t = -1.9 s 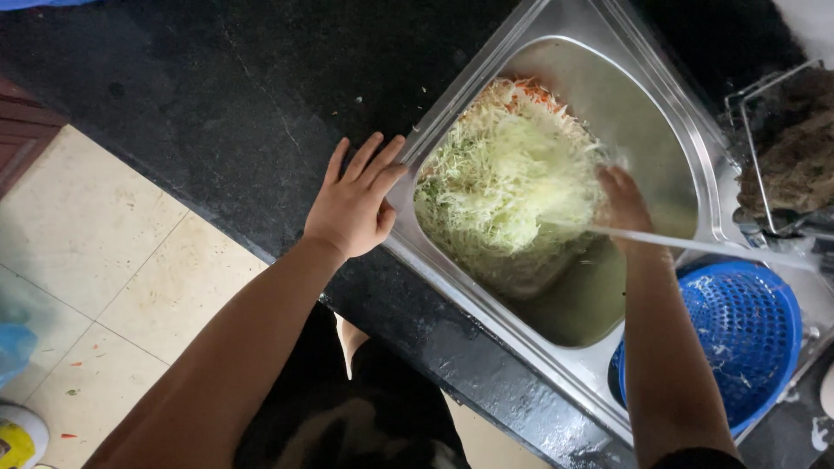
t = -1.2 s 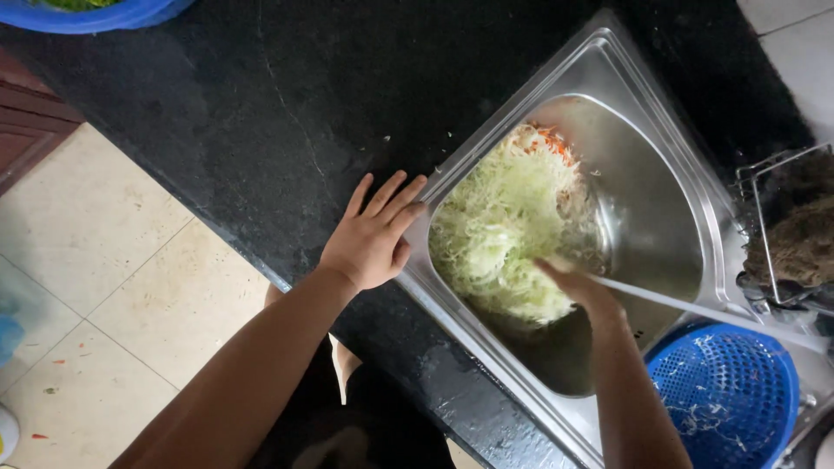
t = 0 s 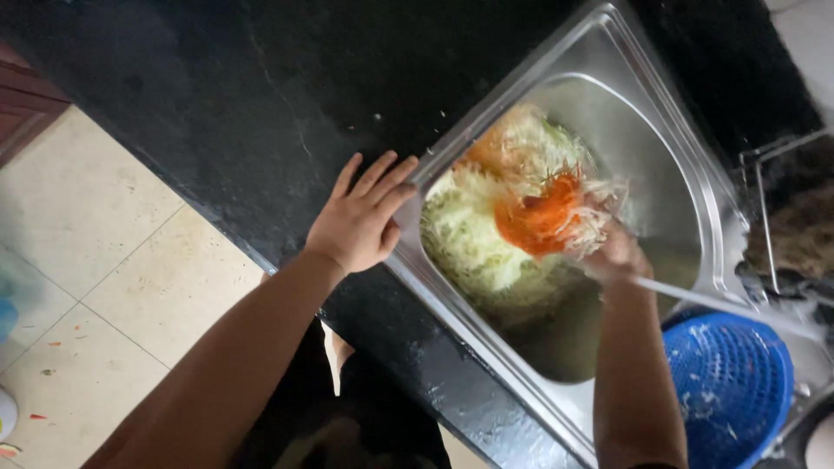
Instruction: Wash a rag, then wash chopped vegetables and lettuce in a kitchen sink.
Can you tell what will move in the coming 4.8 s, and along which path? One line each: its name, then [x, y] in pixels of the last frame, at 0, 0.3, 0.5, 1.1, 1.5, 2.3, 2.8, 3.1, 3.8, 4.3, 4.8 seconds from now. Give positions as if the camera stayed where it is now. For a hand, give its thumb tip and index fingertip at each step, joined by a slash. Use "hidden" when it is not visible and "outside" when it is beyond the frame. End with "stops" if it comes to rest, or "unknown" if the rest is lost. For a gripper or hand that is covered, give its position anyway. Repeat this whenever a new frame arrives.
shredded cabbage and carrot: [515, 211] [518, 218] [517, 218] [506, 212] [501, 209] [528, 226] [519, 222] [521, 216] [511, 224] [519, 221] [505, 218]
right hand: [597, 205]/[560, 197] [560, 249]/[565, 240] [559, 253]/[552, 238] [571, 192]/[587, 203] [455, 224]/[471, 180] [612, 239]/[622, 228] [618, 226]/[605, 241] [599, 224]/[599, 226] [574, 192]/[554, 203] [588, 222]/[602, 224] [508, 138]/[519, 149]

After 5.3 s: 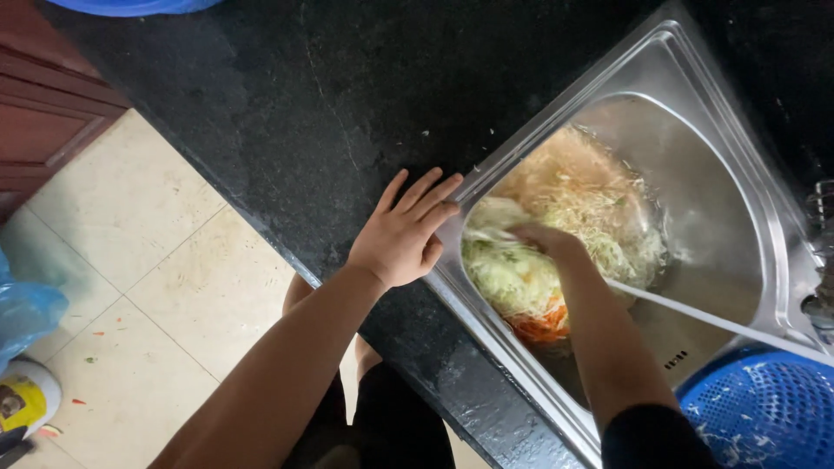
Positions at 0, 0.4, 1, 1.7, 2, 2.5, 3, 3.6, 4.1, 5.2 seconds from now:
shredded cabbage and carrot: [554, 232] [562, 236] [569, 245] [564, 232] [561, 234] [566, 244] [564, 243] [563, 225] [560, 232] [568, 237]
right hand: [512, 235]/[504, 233] [671, 264]/[653, 246] [656, 254]/[672, 269] [637, 297]/[623, 311] [554, 284]/[533, 279] [642, 239]/[624, 246] [672, 230]/[658, 229] [562, 227]/[566, 227] [673, 242]/[673, 224] [662, 255]/[646, 239]

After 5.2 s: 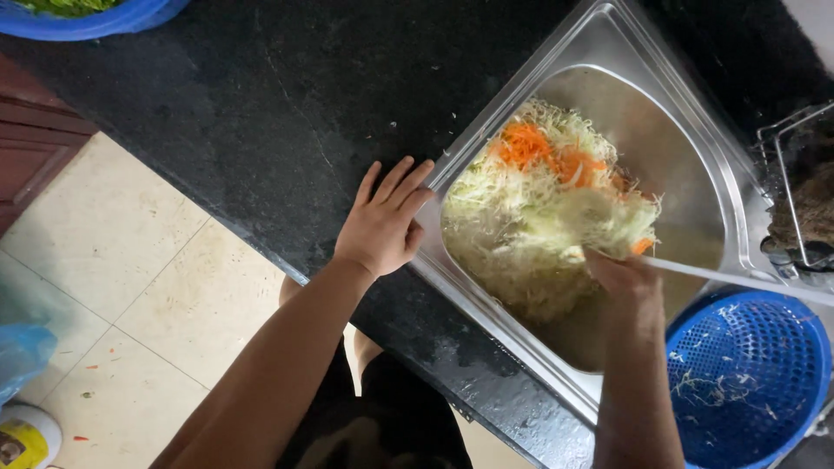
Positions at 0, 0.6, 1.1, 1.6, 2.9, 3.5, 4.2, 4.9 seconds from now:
right hand: [632, 216]/[617, 204] [503, 228]/[529, 202] [586, 212]/[593, 194] [452, 199]/[471, 161] [496, 206]/[530, 184] [509, 230]/[531, 199] [514, 282]/[516, 255] [489, 196]/[518, 180]

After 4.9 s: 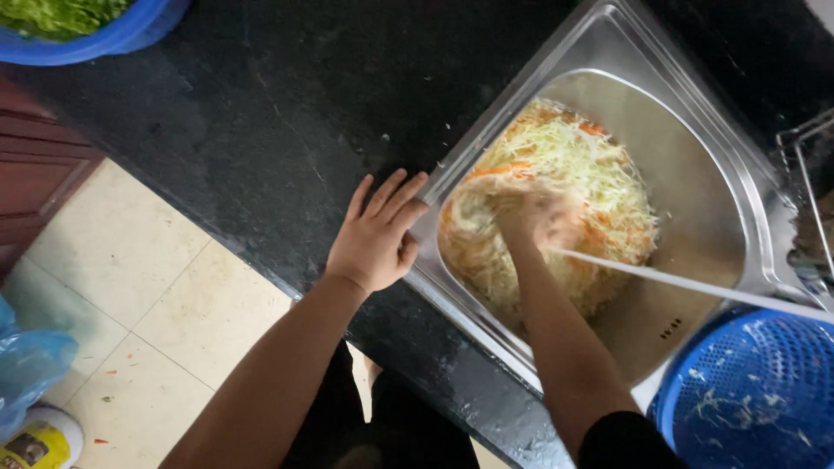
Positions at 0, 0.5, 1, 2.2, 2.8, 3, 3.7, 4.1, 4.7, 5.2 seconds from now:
shredded cabbage and carrot: [550, 211] [552, 209] [545, 213] [540, 211] [542, 202] [555, 206] [554, 204] [545, 212] [539, 208] [524, 227]
right hand: [495, 203]/[525, 186] [477, 240]/[509, 212] [503, 236]/[517, 223] [506, 187]/[514, 174] [527, 192]/[536, 186] [494, 210]/[513, 176] [497, 233]/[499, 209] [488, 157]/[501, 145] [487, 227]/[508, 195] [548, 224]/[544, 211]

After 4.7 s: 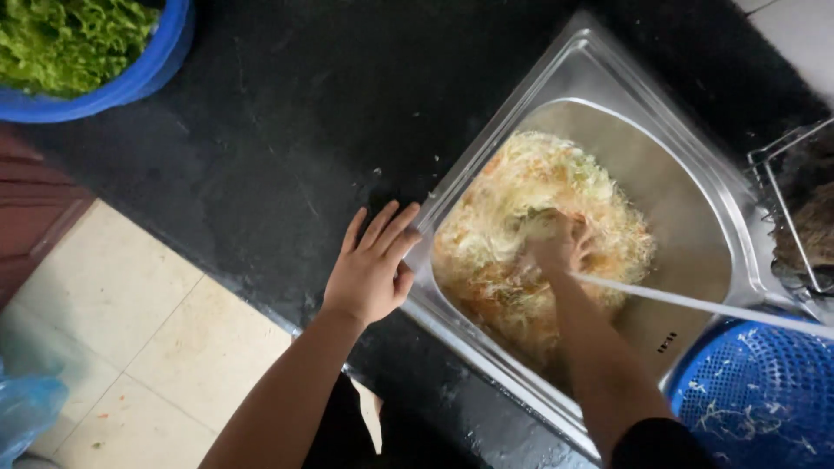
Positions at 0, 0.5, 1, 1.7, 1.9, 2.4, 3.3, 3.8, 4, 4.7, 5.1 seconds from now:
shredded cabbage and carrot: [541, 241] [527, 259] [536, 305] [493, 315] stops
bunch of green lettuce: [74, 44] [74, 44] [74, 44] [74, 44] outside [57, 99] [193, 172] [212, 214] [237, 244] [488, 240] [692, 370]
blue plastic colander: [86, 59] [86, 59] [86, 59] [86, 59] outside [116, 71] [258, 121] [292, 151] stops
clear plastic bag of herbs: hidden hidden hidden hidden hidden hidden hidden hidden [203, 174] [291, 186] [309, 171]
left hand: [404, 261]/[415, 234] [407, 271]/[416, 239] [422, 268]/[431, 234] outside outside outside/[180, 12] [259, 73]/[243, 74] [299, 147]/[246, 93] [298, 214]/[261, 132] [290, 151]/[282, 94] [305, 175]/[307, 158]
right hand: [488, 250]/[506, 219] [547, 245]/[542, 232] [624, 259]/[624, 247] [647, 274]/[661, 247] [592, 276]/[586, 260] [433, 263]/[434, 246] [326, 187]/[359, 158] [272, 131]/[345, 51] [269, 201]/[318, 93] [530, 373]/[588, 263] outside

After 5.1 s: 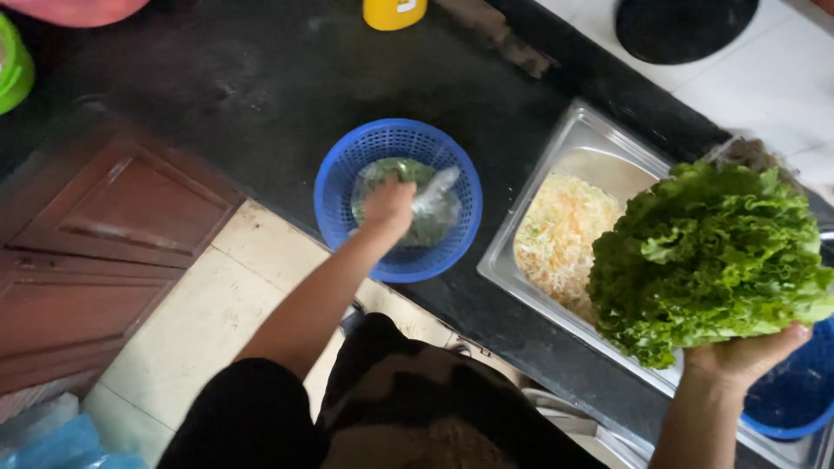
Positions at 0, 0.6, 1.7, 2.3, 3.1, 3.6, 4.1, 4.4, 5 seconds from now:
bunch of green lettuce: [710, 261] [667, 282] [720, 235] [699, 229] [710, 239] [706, 225] [710, 260] [717, 269] [690, 231]
clear plastic bag of herbs: [410, 202] [343, 49] hidden hidden hidden hidden hidden hidden hidden
left hand: [410, 204]/[410, 193] [354, 59]/[333, 9] [658, 222]/[664, 238] [660, 222]/[650, 237] [662, 225]/[653, 239] [666, 237]/[668, 251] [623, 229]/[608, 232] [629, 240]/[626, 250] [705, 219]/[680, 255]
right hand: [797, 316]/[769, 265] [757, 324]/[729, 287] [752, 238]/[778, 202] [742, 200]/[757, 193] [731, 231]/[755, 203] [734, 236]/[764, 204] [768, 253]/[766, 249] [777, 268]/[773, 269] [716, 274]/[733, 246]

